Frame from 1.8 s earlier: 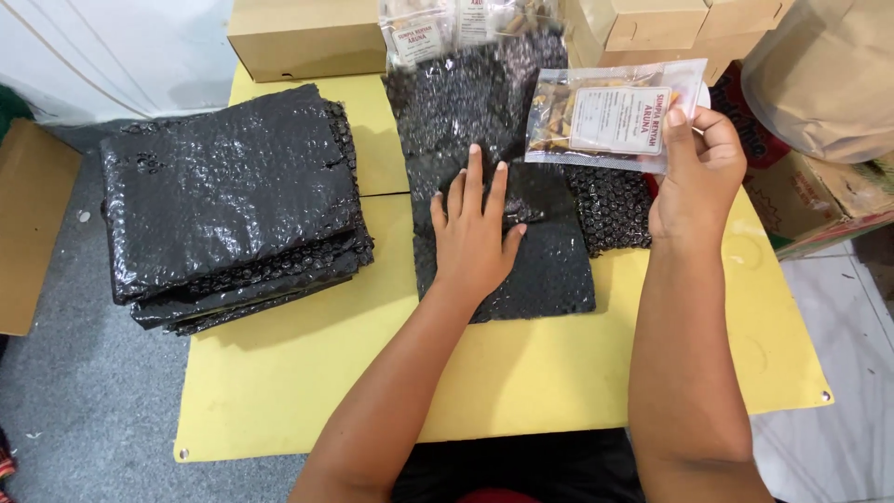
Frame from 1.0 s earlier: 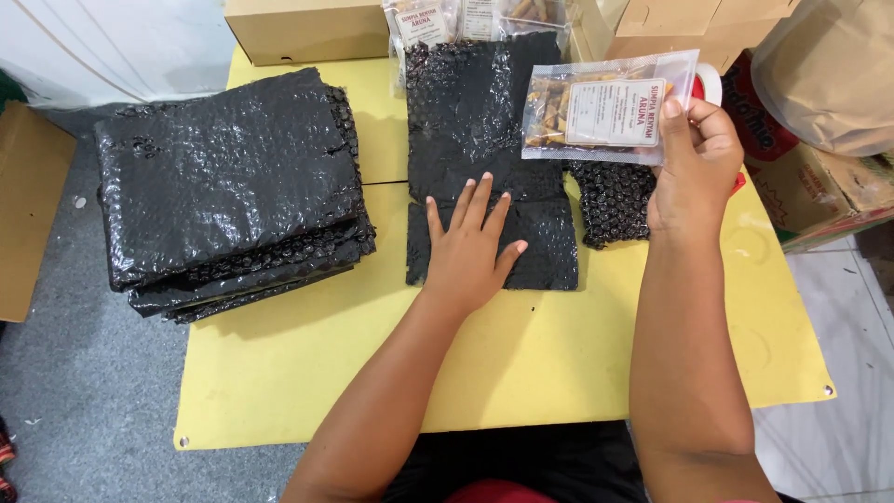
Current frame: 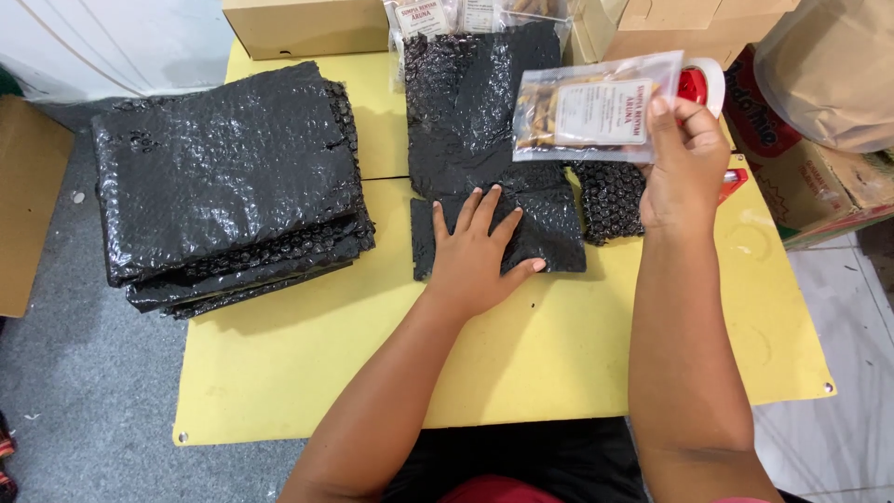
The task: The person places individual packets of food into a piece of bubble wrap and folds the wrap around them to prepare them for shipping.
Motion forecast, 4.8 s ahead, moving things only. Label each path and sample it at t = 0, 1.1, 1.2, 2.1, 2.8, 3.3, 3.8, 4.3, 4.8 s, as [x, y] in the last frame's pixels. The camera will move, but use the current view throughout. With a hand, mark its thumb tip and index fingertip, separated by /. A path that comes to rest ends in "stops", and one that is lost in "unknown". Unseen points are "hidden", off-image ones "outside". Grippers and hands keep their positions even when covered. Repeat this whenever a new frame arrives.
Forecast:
black bubble wrap sheet: [489, 154] [481, 145] [481, 155] [493, 175] [487, 155] [484, 147] [484, 144] [518, 157] [512, 188]
clear labelled food packets: [596, 110] [581, 110] [584, 105] [560, 125] [539, 146] [536, 144] [528, 155] [617, 71] [619, 66]
left hand: [540, 262]/[517, 212] [505, 223]/[503, 217] [486, 203]/[490, 204] [517, 248]/[507, 210] [508, 237]/[494, 201] [502, 237]/[491, 205] [518, 257]/[503, 217] [488, 206]/[492, 176] [439, 220]/[433, 213]
right hand: [655, 100]/[657, 103] [640, 107]/[653, 83] [646, 101]/[654, 84] [619, 114]/[621, 96] [582, 134]/[591, 102] [584, 137]/[596, 105] [565, 144]/[581, 109] [683, 101]/[699, 82] [679, 106]/[697, 85]

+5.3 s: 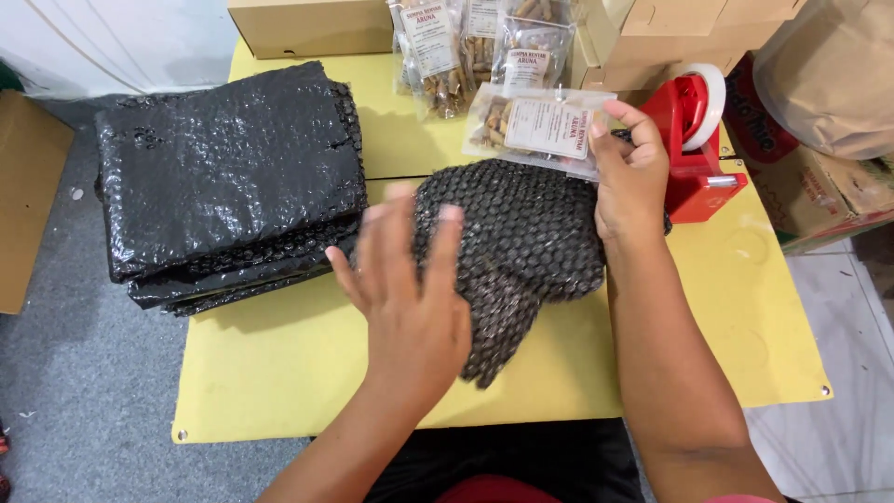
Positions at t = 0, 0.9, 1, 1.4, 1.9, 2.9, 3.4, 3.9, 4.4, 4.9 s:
black bubble wrap sheet: [503, 251] [515, 255] [513, 256] [501, 192] [468, 164] [478, 165] stops
clear labelled food packets: [539, 127] [559, 111] [560, 111] [580, 94] [571, 100] [498, 208] [494, 207] [501, 211] [502, 215] [501, 219]
left hand: [435, 280]/[451, 212] [492, 196]/[494, 155] [492, 196]/[483, 179] [473, 122]/[468, 117] [513, 249]/[504, 220] [479, 252]/[472, 225] [480, 244]/[482, 227] [496, 266]/[491, 226] [491, 268]/[491, 225] [495, 283]/[488, 224]
right hand: [597, 127]/[613, 105] [623, 111]/[640, 93] [623, 113]/[638, 96] [646, 105]/[666, 87] [629, 108]/[643, 90] [539, 203]/[542, 172] [537, 198]/[534, 170] [549, 196]/[538, 170] [559, 198]/[552, 177] [526, 240]/[508, 217]

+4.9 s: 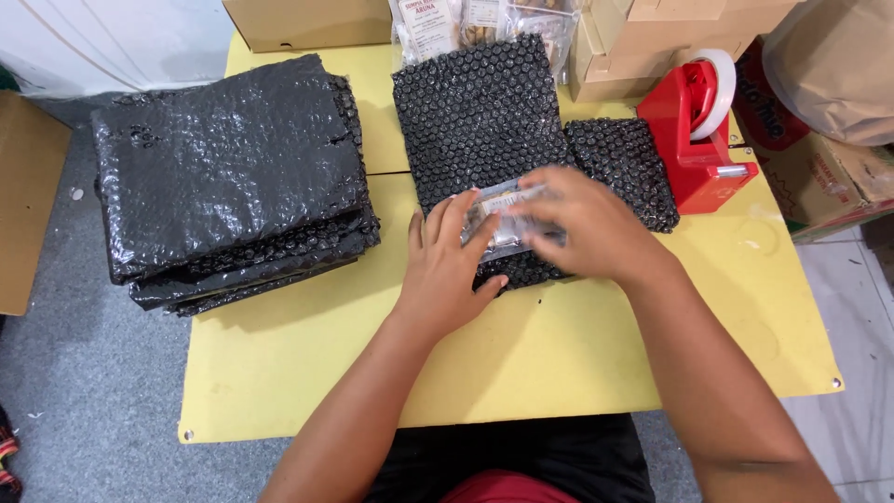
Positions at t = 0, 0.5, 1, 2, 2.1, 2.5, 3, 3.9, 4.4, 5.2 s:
black bubble wrap sheet: [489, 162] [487, 160] [488, 149] [495, 168] [496, 166] [496, 165] [499, 164] [506, 177] [519, 208] [535, 232]
left hand: [500, 281]/[493, 222] [494, 272]/[483, 260] [486, 246]/[478, 240] [474, 263]/[472, 238] [474, 262]/[472, 239] [473, 253]/[473, 237] [474, 242]/[474, 230] [476, 246]/[473, 229] [477, 227]/[482, 202] [482, 212]/[461, 178]
right hand: [533, 238]/[514, 215] [523, 283]/[506, 218] [538, 243]/[519, 221] [562, 265]/[560, 250] [557, 257]/[555, 248] [566, 244]/[554, 226] [532, 277]/[522, 244] [530, 242]/[511, 226] [556, 231]/[555, 214] [576, 233]/[570, 221]

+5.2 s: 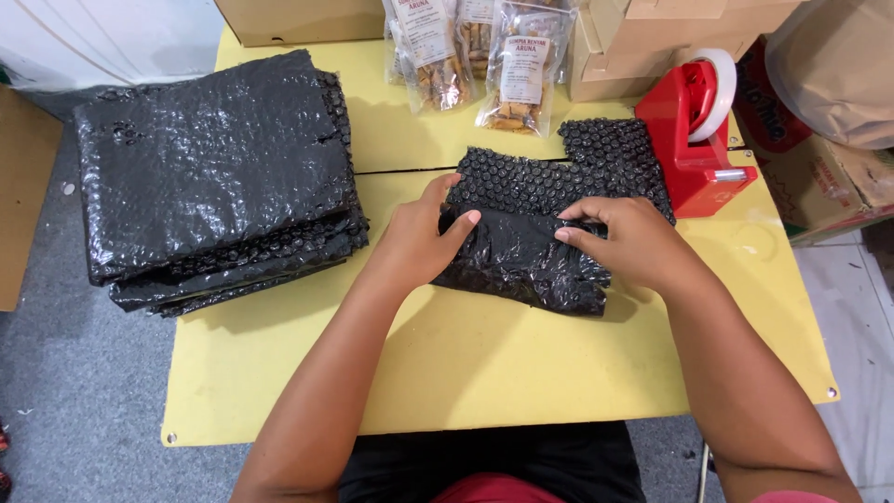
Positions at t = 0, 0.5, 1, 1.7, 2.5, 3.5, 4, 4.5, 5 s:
black bubble wrap sheet: [524, 235] [530, 234] [530, 228] [520, 226] [515, 227] [498, 218] [503, 225] stops
left hand: [470, 213]/[449, 177] [475, 227]/[449, 169] [481, 229]/[458, 179] [551, 305]/[536, 215] [540, 308]/[529, 214] [516, 266]/[485, 202] [511, 267]/[497, 199] [504, 241]/[496, 197] [514, 266]/[525, 229]
right hand: [567, 235]/[562, 222] [578, 230]/[574, 226] [572, 214]/[580, 199] [528, 173]/[534, 161] [528, 160]/[532, 145] [520, 216]/[520, 207] [528, 222]/[527, 207] [533, 212]/[533, 195] [560, 185]/[553, 175]

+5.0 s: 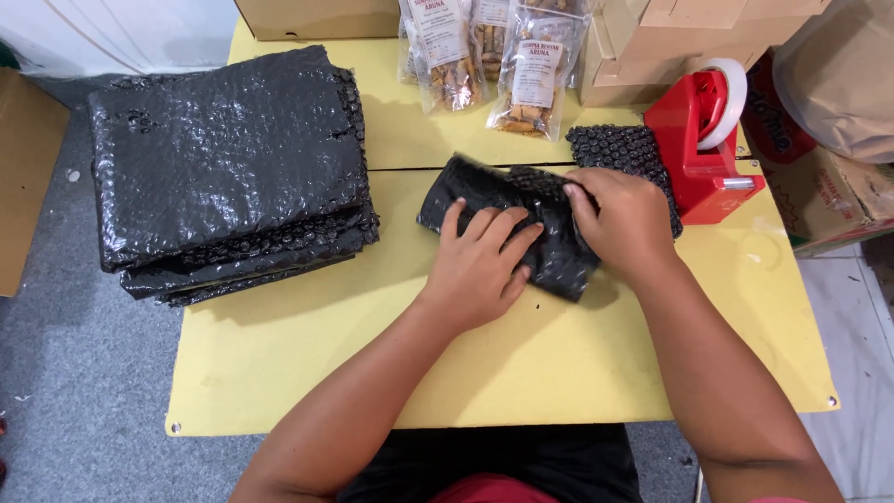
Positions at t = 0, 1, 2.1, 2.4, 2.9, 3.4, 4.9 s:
black bubble wrap sheet: [520, 226] [552, 182] [580, 212] [601, 201] [572, 192] [514, 176] [522, 180]
clear labelled food packets: hidden hidden [523, 231] [519, 230] [502, 230] [501, 232] [494, 246]
left hand: [525, 267]/[537, 231] [549, 202]/[519, 190] [489, 246]/[459, 206] [487, 266]/[461, 216] [472, 294]/[429, 229] [485, 294]/[484, 299] [491, 308]/[490, 298]
right hand: [572, 188]/[565, 179] [593, 165]/[582, 147] [640, 155]/[628, 135] [537, 214]/[539, 193] [513, 234]/[520, 187] [507, 233]/[496, 201] [501, 251]/[494, 213]

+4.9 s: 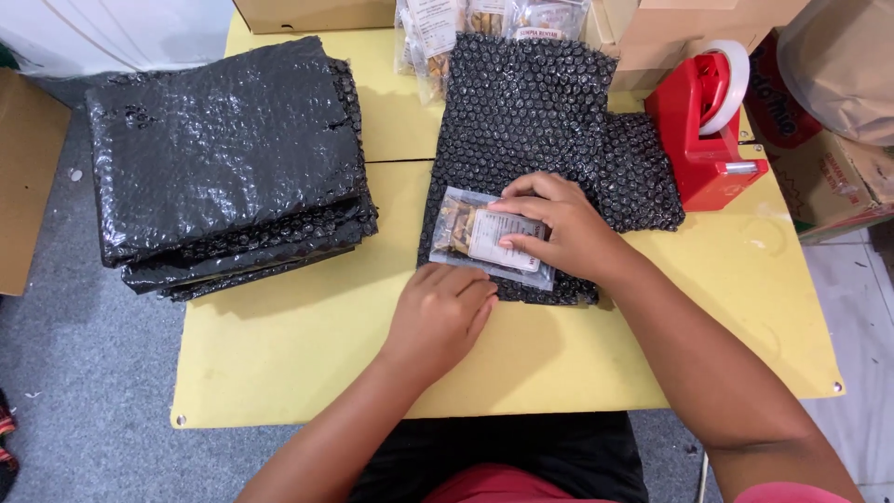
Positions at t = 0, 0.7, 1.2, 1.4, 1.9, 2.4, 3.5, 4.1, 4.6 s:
clear labelled food packets: [494, 238] [504, 248] [506, 251] [512, 255] [513, 232] [505, 234] [502, 237] stops
left hand: [493, 299]/[491, 290] [478, 299]/[467, 214] [486, 298]/[464, 207] [488, 297]/[475, 234] [484, 263]/[484, 225] [461, 254]/[434, 208] [456, 267]/[437, 220] [455, 275]/[440, 227] [459, 274]/[454, 215]
right hand: [501, 243]/[495, 205] [531, 288]/[502, 235] [533, 299]/[507, 239] [543, 261]/[535, 223] [561, 230]/[555, 183] [557, 236]/[552, 182] [556, 238]/[556, 179] [554, 241]/[555, 186] [529, 267]/[510, 239]

